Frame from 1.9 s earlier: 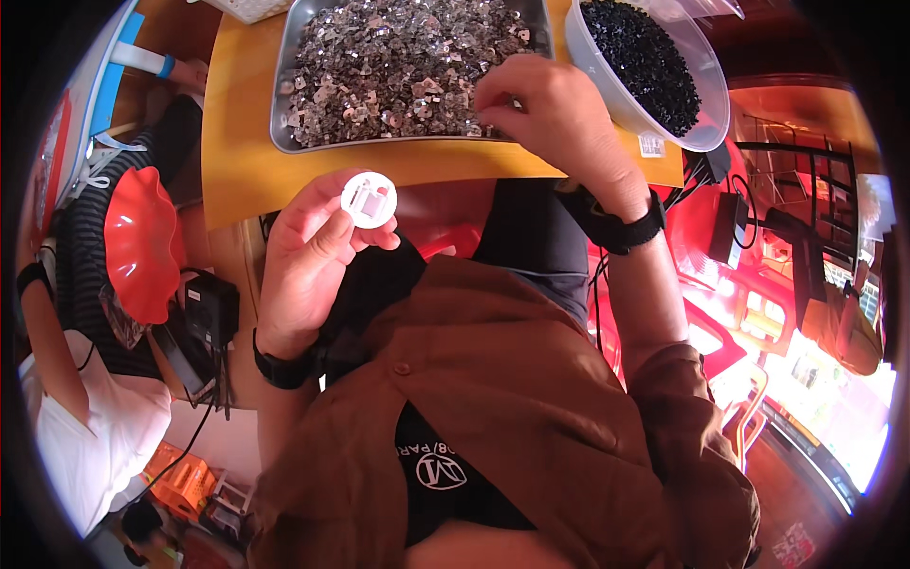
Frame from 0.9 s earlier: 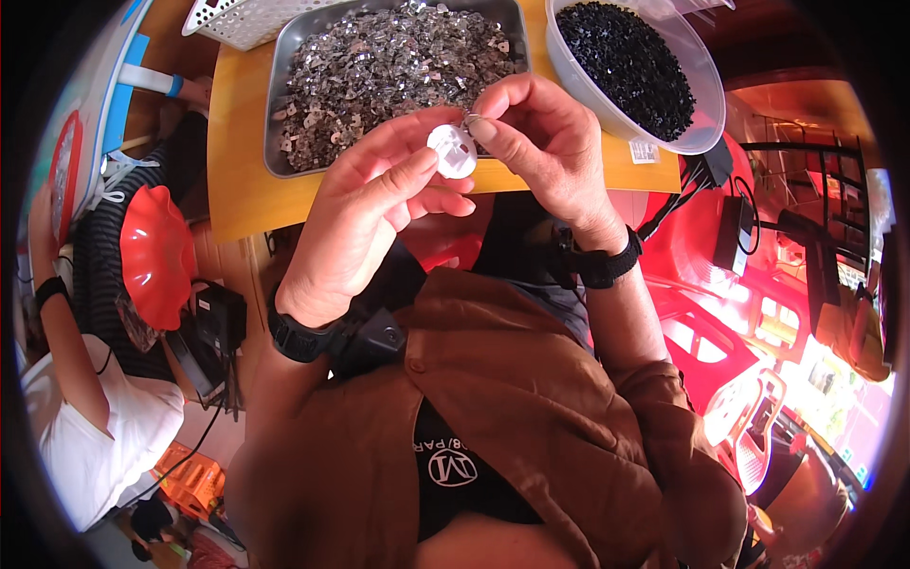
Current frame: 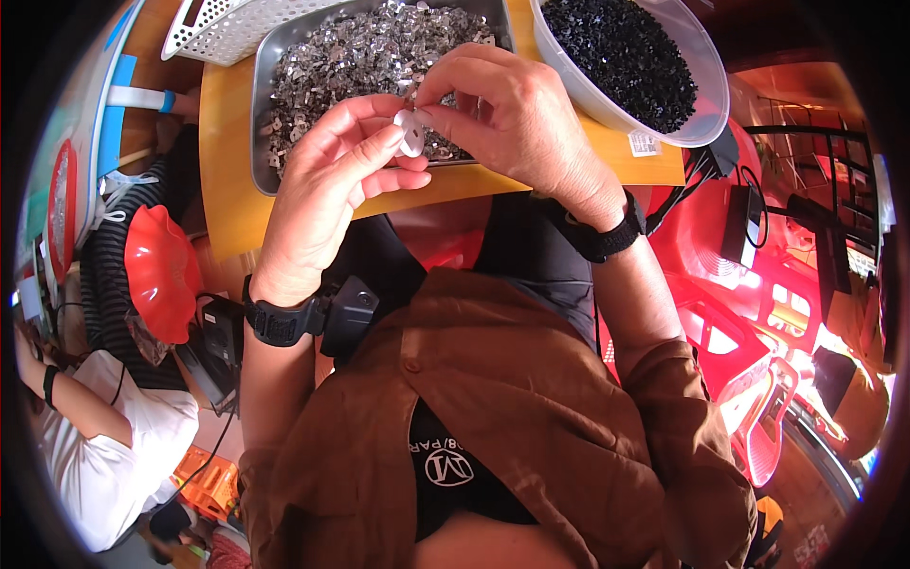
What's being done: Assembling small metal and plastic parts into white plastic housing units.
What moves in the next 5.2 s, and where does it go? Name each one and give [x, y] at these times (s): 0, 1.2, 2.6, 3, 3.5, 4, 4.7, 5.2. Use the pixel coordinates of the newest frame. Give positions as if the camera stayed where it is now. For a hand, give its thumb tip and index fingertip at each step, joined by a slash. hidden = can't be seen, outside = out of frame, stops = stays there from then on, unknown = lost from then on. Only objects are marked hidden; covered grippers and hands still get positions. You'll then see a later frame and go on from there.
round white plastic housing: [408, 134] [402, 195] [421, 220] [437, 235] [427, 218] [432, 220] [440, 238] [454, 246]
small silver metal contact: [412, 102] [425, 189] [427, 234] [444, 243] [435, 226] [427, 232] [440, 243] [450, 251]
left hand: [390, 125]/[410, 111] [371, 212]/[391, 147] [401, 251]/[399, 180] [418, 262]/[419, 197] [405, 251]/[403, 182] [413, 243]/[406, 185] [405, 244]/[429, 202] [421, 252]/[446, 206]
right hand: [436, 110]/[433, 96] [463, 202]/[457, 190] [451, 237]/[457, 235] [475, 241]/[477, 248] [461, 234]/[467, 233] [455, 235]/[454, 232] [475, 263]/[460, 247] [466, 234]/[470, 202]

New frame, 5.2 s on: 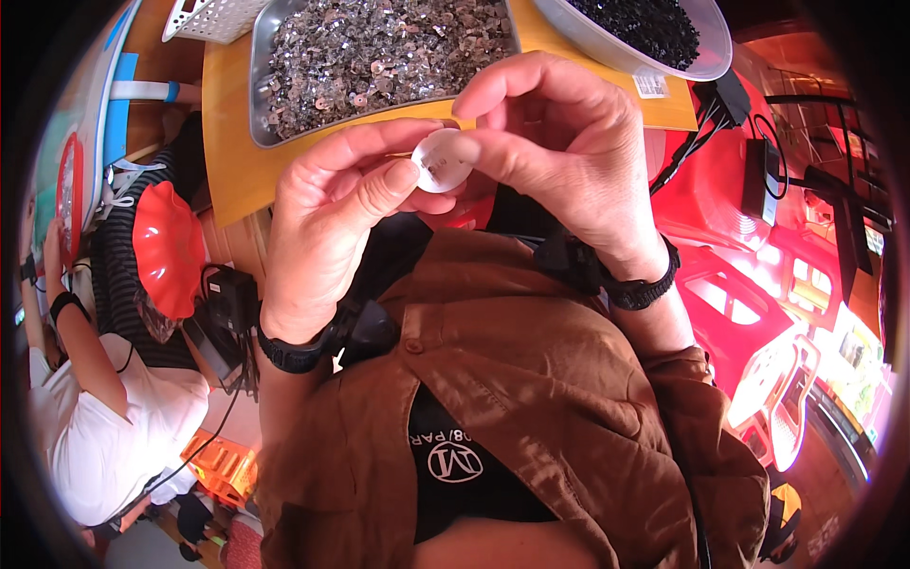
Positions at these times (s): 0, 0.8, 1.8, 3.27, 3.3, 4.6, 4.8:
round white plastic housing: [442, 159] [429, 148] [419, 127] [426, 123] [425, 125] [421, 140] [425, 135]
small silver metal contact: [438, 165] [428, 149] [416, 127] [424, 120] [422, 122] [416, 138] [418, 133]
left hand: [405, 164]/[433, 123] [405, 160]/[426, 111] [396, 142]/[418, 94] [405, 147]/[417, 103] [402, 145]/[416, 101] [393, 145]/[415, 106] [400, 151]/[418, 104]
right hand: [454, 145]/[456, 112] [462, 142]/[453, 119] [469, 119]/[453, 73] [423, 131]/[439, 110] [420, 135]/[439, 111] [428, 131]/[440, 123] [431, 130]/[441, 118]

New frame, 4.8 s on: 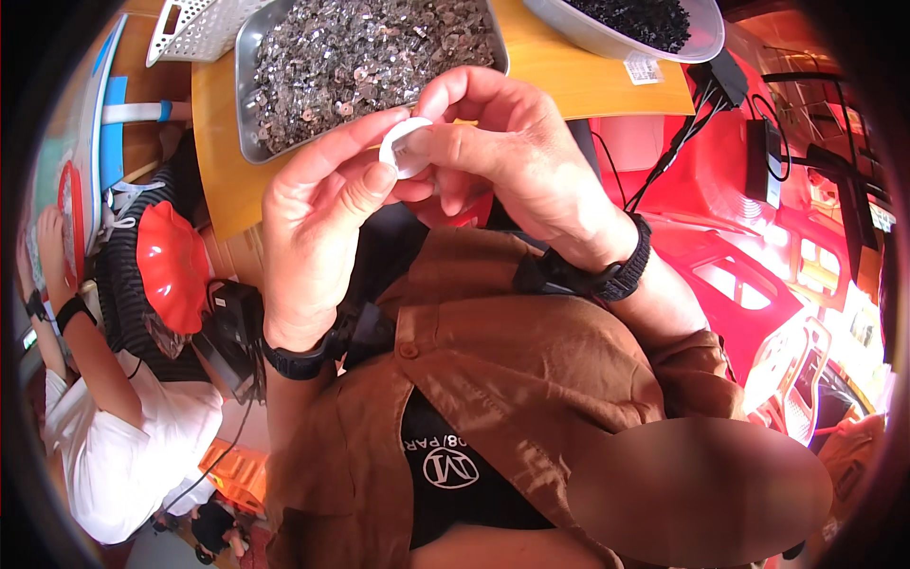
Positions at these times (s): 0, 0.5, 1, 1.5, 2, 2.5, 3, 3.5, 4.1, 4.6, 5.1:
round white plastic housing: [408, 147] [371, 135] [338, 123] [345, 126] [384, 134] [386, 131] [377, 135] [393, 128] [378, 169] [375, 191] [369, 187]
small black plastic switch piece: hidden hidden hidden hidden hidden hidden outside [459, 109] [405, 145] [404, 155] [409, 155]
left hand: [383, 165]/[400, 115] [337, 145]/[358, 107] [292, 118]/[343, 94] [301, 127]/[348, 98] [343, 130]/[386, 104] [343, 126]/[388, 100] [334, 132]/[379, 104] [354, 142]/[388, 100] [332, 147]/[395, 133] [393, 163]/[406, 153] [398, 165]/[401, 152]
right hand: [413, 141]/[424, 128] [490, 115]/[482, 75] [637, 4]/outside [637, 2]/outside [641, 1]/outside [625, 13]/outside outside [472, 116]/[469, 94] [425, 149]/[421, 144] [431, 155]/[428, 157] [424, 158]/[431, 144]

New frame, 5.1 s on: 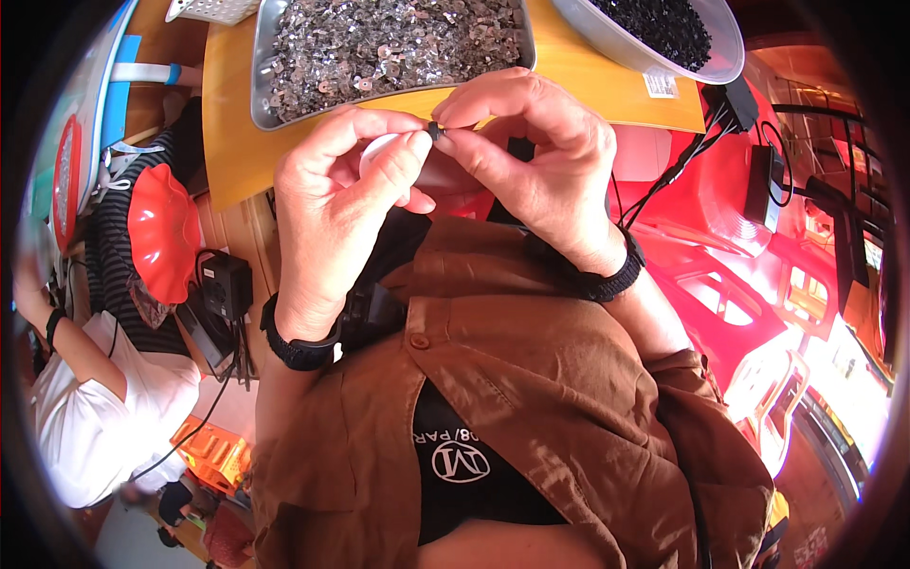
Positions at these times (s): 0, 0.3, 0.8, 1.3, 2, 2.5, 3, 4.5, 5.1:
round white plastic housing: [387, 158] [380, 155] [383, 158] [378, 163] [376, 168] [381, 171] [380, 171] [413, 143] [415, 144]
small black plastic switch piece: [434, 129] [426, 124] [430, 129] [427, 131] [415, 139] [429, 142] [433, 143] [424, 145] [420, 131]
left hand: [421, 138]/[424, 126] [411, 138]/[414, 125] [414, 144]/[416, 124] [402, 148]/[412, 127] [407, 154]/[404, 131] [414, 157]/[415, 135] [413, 159]/[416, 140] [372, 138]/[408, 110] [386, 149]/[406, 112]
right hand: [448, 135]/[460, 121] [442, 136]/[447, 119] [441, 133]/[444, 127] [442, 138]/[448, 128] [439, 136]/[438, 118] [442, 146]/[447, 138] [452, 139]/[441, 141] [441, 151]/[445, 135] [440, 139]/[448, 125]

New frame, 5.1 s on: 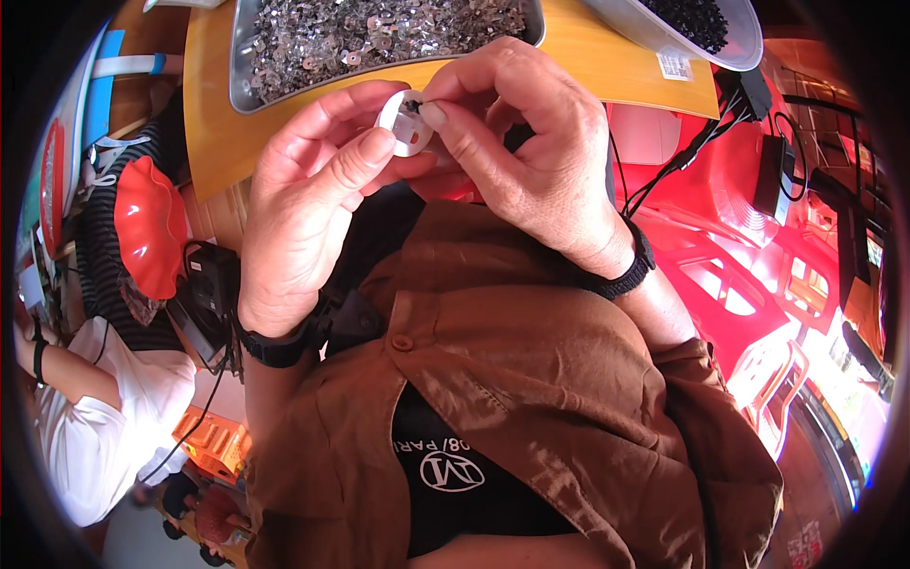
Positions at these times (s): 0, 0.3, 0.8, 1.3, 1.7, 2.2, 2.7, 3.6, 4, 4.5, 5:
round white plastic housing: [407, 122] [412, 129] [422, 135] [414, 108] [412, 112] [418, 105] [425, 104] [429, 109] [438, 112] stops
small black plastic switch piece: [412, 107] [414, 113] [424, 116] [408, 94] [408, 101] [415, 107] [420, 109] [421, 98] [424, 102] [429, 107] [435, 112]
left hand: [373, 129]/[396, 86] [385, 142]/[402, 92] [401, 146]/[406, 98] [401, 125]/[394, 76] [399, 135]/[389, 81] [396, 119]/[396, 89] [396, 116]/[396, 91] [419, 137]/[415, 71] [430, 141]/[419, 77] [432, 153]/[424, 89] [429, 151]/[434, 87]
right hand: [436, 116]/[445, 100] [441, 121]/[445, 105] [452, 120]/[459, 115] [434, 105]/[436, 60] [427, 105]/[427, 83] [430, 115]/[431, 96] [440, 117]/[450, 91] [435, 97]/[445, 86] [437, 105]/[448, 96] [440, 112]/[444, 90] [441, 111]/[452, 99]

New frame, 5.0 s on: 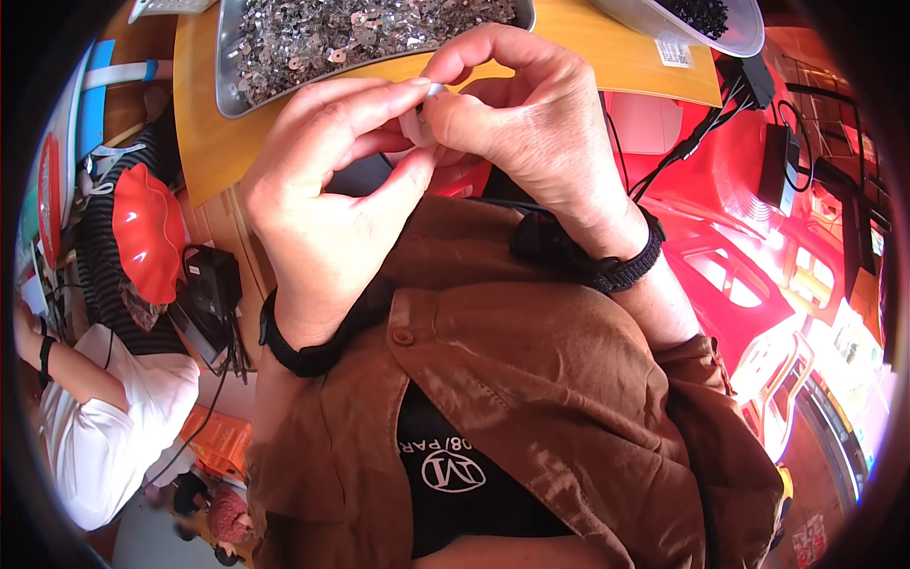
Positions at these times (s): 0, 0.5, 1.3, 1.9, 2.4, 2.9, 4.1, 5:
round white plastic housing: [424, 114] [426, 106] [399, 137] [419, 151] [395, 108] [410, 108] [411, 125] [358, 110]
small black plastic switch piece: [421, 107] [426, 90] [412, 126] [427, 134] [397, 92] [404, 94] [423, 118] [368, 96]
left hand: [418, 147]/[417, 82] [419, 132]/[408, 63] [370, 147]/[378, 81] [403, 170]/[400, 123] [386, 131]/[377, 57] [408, 139]/[391, 65] [371, 131]/[380, 91] [339, 126]/[338, 95]
right hand: [427, 106]/[438, 92] [425, 93]/[438, 84] [448, 123]/[415, 91] [459, 129]/[445, 107] [440, 104]/[434, 82] [421, 92]/[428, 86] [452, 113]/[427, 85] [405, 91]/[396, 74]

